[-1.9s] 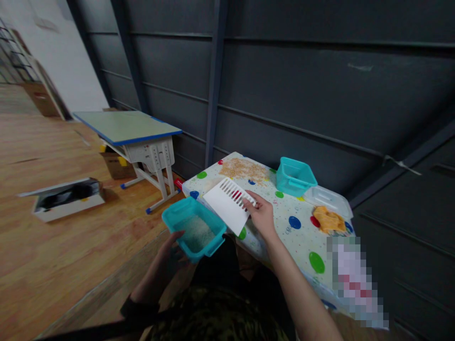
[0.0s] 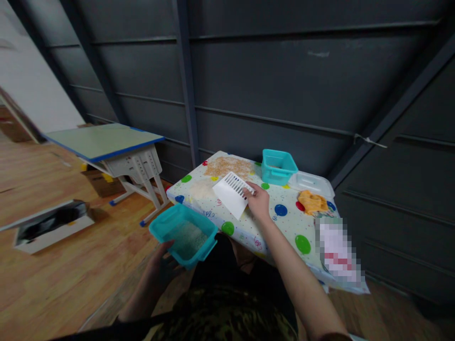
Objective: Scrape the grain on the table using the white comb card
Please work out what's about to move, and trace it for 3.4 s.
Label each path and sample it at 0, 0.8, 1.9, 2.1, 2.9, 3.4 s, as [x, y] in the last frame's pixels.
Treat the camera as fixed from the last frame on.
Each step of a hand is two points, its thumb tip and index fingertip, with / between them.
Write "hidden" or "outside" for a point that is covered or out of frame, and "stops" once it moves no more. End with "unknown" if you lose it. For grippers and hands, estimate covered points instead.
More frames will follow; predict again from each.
white comb card: [232, 194] [231, 197] [225, 203] [230, 201] [228, 203] [223, 207]
right hand: [244, 188]/[243, 183] [245, 191]/[244, 188] [239, 195]/[240, 194] [243, 192]/[244, 192] [239, 194]/[242, 195] [237, 196]/[241, 196]

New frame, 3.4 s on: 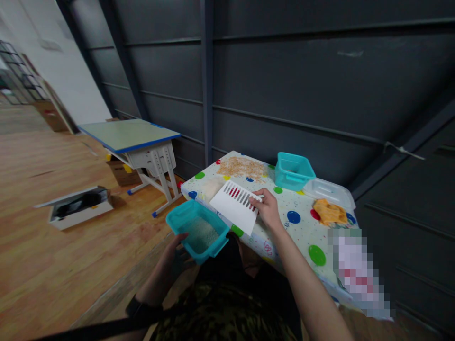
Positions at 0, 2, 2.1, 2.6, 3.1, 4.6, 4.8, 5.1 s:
white comb card: [235, 207] [241, 187] [252, 185] [241, 195] [243, 196] [235, 208] [232, 209] [228, 210]
right hand: [250, 198]/[254, 198] [255, 185]/[259, 185] [262, 182]/[266, 183] [253, 188]/[256, 190] [257, 191]/[259, 192] [249, 202]/[252, 202] [246, 204]/[248, 204] [241, 203]/[244, 203]

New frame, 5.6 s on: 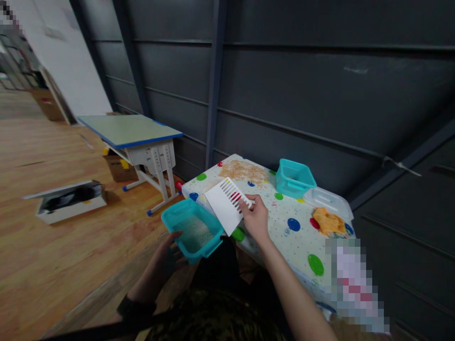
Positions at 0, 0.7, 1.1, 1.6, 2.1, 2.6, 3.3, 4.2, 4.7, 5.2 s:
white comb card: [227, 205] [238, 196] [249, 192] [244, 198] [246, 199] [242, 202] [238, 205] [238, 207] [234, 210] [232, 210]
right hand: [241, 200]/[243, 200] [252, 193]/[255, 192] [260, 190]/[263, 192] [259, 194]/[260, 195] [260, 194]/[261, 195] [257, 196]/[257, 196] [254, 198]/[253, 199] [255, 199]/[254, 203] [252, 201]/[251, 206] [249, 201]/[248, 205]

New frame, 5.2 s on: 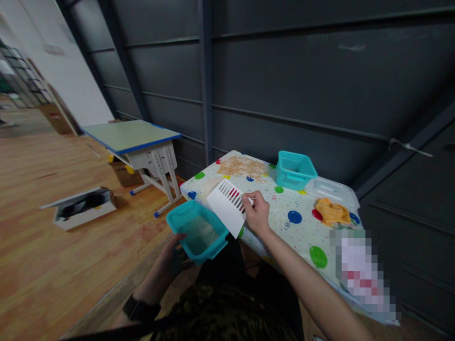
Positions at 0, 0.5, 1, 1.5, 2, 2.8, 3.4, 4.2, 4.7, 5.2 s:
white comb card: [229, 206] [227, 204] [224, 202] [220, 203] [240, 196] [227, 205] [222, 195] [216, 198] [217, 198] [239, 169]
teal plastic container with rice: [198, 231] [196, 230] [195, 229] [195, 228] [194, 228] [194, 227] [193, 226] stops
right hand: [245, 195]/[245, 200] [244, 196]/[244, 199] [239, 195]/[241, 198] [235, 193]/[236, 195] [258, 187]/[259, 190] [242, 196]/[243, 199] [236, 187]/[239, 189] [230, 188]/[233, 191] [232, 185]/[236, 188] [248, 164]/[248, 165]

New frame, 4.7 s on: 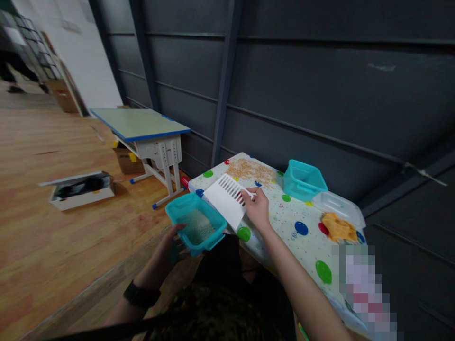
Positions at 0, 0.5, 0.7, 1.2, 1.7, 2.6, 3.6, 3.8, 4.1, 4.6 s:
white comb card: [227, 200] [251, 173] [246, 172] [248, 176] [247, 174] [239, 172] [230, 177] [229, 179] [230, 184] [239, 191]
left hand: [186, 226]/[186, 229] [185, 227]/[186, 230] [186, 228]/[186, 229] [186, 228]/[187, 231] [186, 228]/[186, 231] [185, 228]/[187, 230] [186, 226]/[187, 230] [186, 226]/[187, 229] [187, 227]/[187, 231] [192, 234]/[191, 234]
right hand: [244, 189]/[246, 192] [261, 170]/[261, 170] [255, 170]/[254, 170] [259, 174]/[257, 174] [256, 174]/[254, 174] [249, 171]/[247, 173] [241, 175]/[237, 174] [242, 179]/[237, 179] [248, 182]/[243, 182] [260, 196]/[252, 192]

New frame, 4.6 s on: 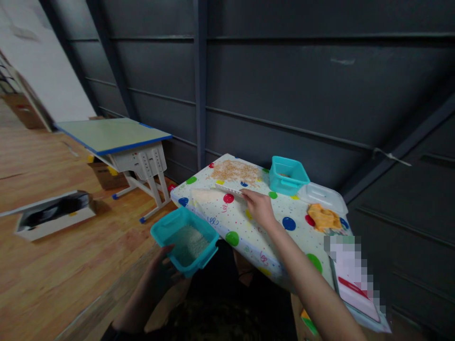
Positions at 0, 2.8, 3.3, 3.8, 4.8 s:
white comb card: [223, 194] [239, 211] [236, 211] [230, 215] [228, 211]
teal plastic container with rice: [185, 241] hidden [195, 243] [193, 242] [190, 240]
right hand: [245, 197]/[237, 193] [253, 203]/[250, 200] [249, 203]/[247, 200] [245, 205]/[241, 202] [242, 203]/[239, 200]

